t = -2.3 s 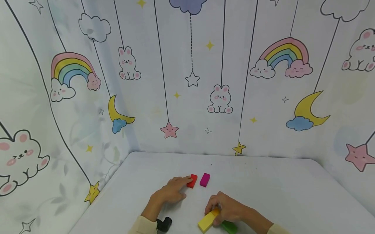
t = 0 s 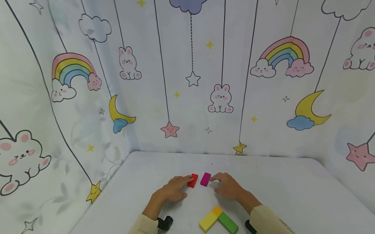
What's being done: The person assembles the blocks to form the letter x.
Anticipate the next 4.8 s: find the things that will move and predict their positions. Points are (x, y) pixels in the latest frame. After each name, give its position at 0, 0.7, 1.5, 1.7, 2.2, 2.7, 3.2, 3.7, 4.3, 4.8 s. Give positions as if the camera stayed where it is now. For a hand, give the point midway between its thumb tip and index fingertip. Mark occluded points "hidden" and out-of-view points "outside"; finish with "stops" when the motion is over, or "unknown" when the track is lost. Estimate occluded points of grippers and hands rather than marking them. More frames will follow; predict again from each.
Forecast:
magenta block: (206, 179) (205, 180) (207, 183) (208, 183) (210, 181) (211, 181) (214, 181) (215, 182) (216, 185) (217, 188)
right hand: (212, 186) (207, 184) (209, 185) (210, 185) (212, 184) (214, 183) (216, 183) (218, 184) (219, 188) (220, 189)

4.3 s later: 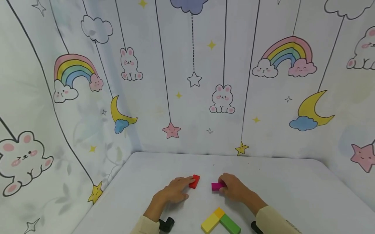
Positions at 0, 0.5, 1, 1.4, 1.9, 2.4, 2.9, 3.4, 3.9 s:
magenta block: (218, 187) (219, 189) (220, 190) (221, 191) (220, 194) (222, 194) (224, 196) (225, 198) (226, 200)
right hand: (221, 189) (222, 190) (222, 191) (224, 194) (223, 196) (226, 197) (227, 199) (228, 201) (229, 203)

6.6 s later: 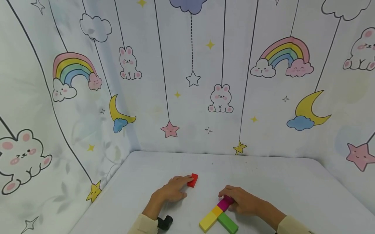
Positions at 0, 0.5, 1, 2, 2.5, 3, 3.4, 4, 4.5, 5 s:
left hand: (191, 188) (191, 188) (191, 187) (192, 184) (193, 183) (196, 184) (195, 185) (195, 186) (197, 188) (199, 190)
right hand: (224, 205) (226, 202) (223, 211) (222, 221) stops

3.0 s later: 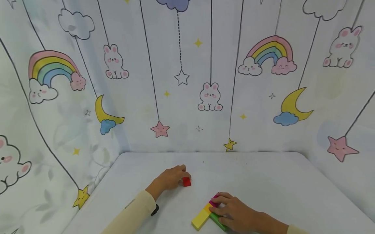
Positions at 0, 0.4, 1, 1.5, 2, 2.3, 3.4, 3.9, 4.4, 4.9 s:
red block: (186, 181) (186, 182) (185, 182) (187, 184) (189, 186) (190, 189) (195, 193) (195, 196) (198, 198) (199, 199)
left hand: (187, 183) (187, 184) (186, 185) (189, 187) (190, 189) (191, 192) (196, 197) (197, 199) (199, 201) (201, 203)

